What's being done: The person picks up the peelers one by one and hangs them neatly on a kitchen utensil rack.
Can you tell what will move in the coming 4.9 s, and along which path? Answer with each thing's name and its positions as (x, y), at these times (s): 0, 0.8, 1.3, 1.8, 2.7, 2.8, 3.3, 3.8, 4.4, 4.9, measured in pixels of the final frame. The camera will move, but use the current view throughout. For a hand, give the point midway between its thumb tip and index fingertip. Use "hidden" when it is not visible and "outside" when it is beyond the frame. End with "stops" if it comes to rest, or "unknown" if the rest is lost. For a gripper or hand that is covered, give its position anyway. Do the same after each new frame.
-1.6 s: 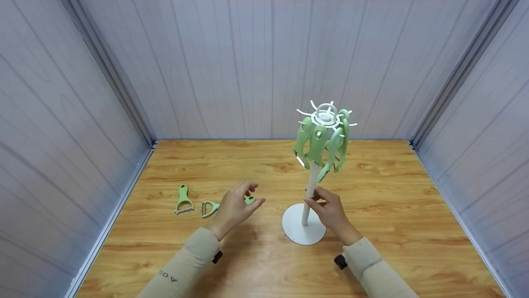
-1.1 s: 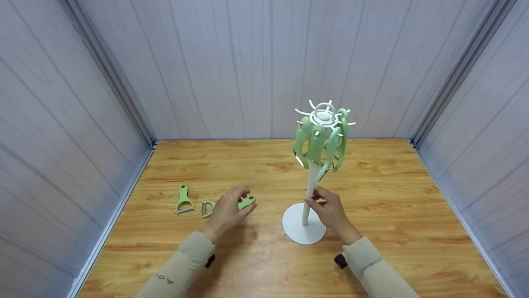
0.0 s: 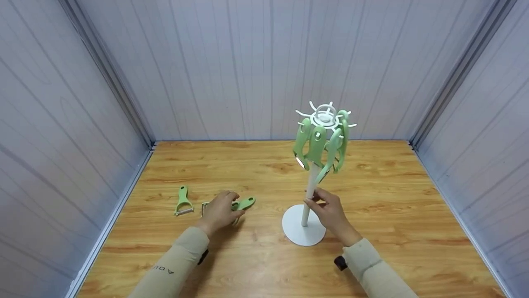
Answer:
green peeler: (243, 204) (243, 205) (246, 208) (249, 207) (245, 185) (244, 182) (248, 173) (255, 166) (263, 153) (272, 139)
left hand: (240, 203) (238, 206) (240, 211) (242, 209) (244, 188) (244, 185) (247, 175) (254, 168) (264, 155) (271, 141)

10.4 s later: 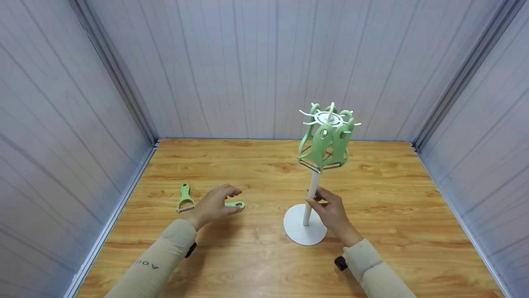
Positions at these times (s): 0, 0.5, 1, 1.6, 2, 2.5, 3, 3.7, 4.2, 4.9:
green peeler: (234, 204) (231, 206) (232, 206) (232, 206) (233, 206) (238, 200) (246, 196) (256, 188) (259, 178) (266, 171)
left hand: (240, 199) (232, 204) (229, 206) (227, 204) (227, 204) (233, 201) (243, 197) (254, 190) (258, 179) (267, 169)

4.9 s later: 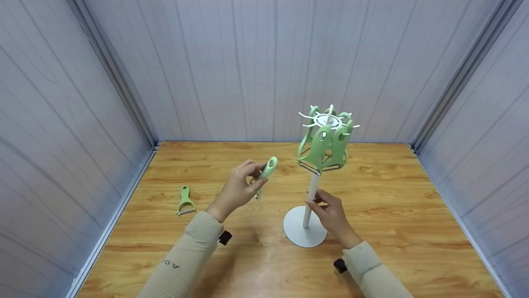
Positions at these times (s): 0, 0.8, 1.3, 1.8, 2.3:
green peeler: (266, 173) (275, 160) (278, 150) (287, 143) (297, 139)
left hand: (266, 171) (275, 158) (278, 150) (287, 143) (293, 141)

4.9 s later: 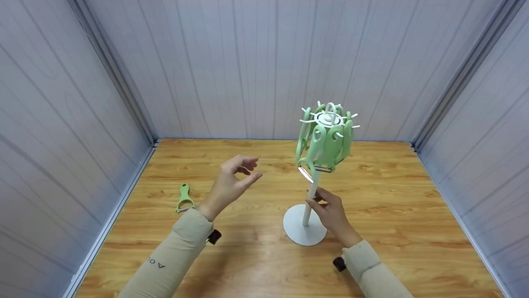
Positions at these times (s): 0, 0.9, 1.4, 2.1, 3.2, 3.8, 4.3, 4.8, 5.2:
green peeler: (185, 198) (185, 198) (185, 198) (185, 198) (185, 198) (186, 195) (187, 194) (194, 195) (202, 195)
left hand: (258, 167) (234, 175) (215, 173) (197, 177) (186, 188) (184, 194) (188, 198) (194, 199) (200, 198)

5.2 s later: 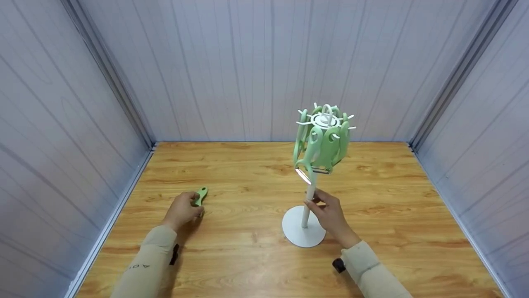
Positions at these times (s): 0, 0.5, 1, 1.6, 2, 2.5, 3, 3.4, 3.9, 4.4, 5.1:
green peeler: (200, 198) (210, 203) (215, 197) (222, 186) (228, 182) (238, 177) (243, 170) (249, 163) (259, 154) (266, 146) (282, 138)
left hand: (199, 201) (206, 204) (212, 196) (220, 186) (227, 183) (237, 177) (243, 171) (249, 164) (258, 155) (265, 148) (281, 140)

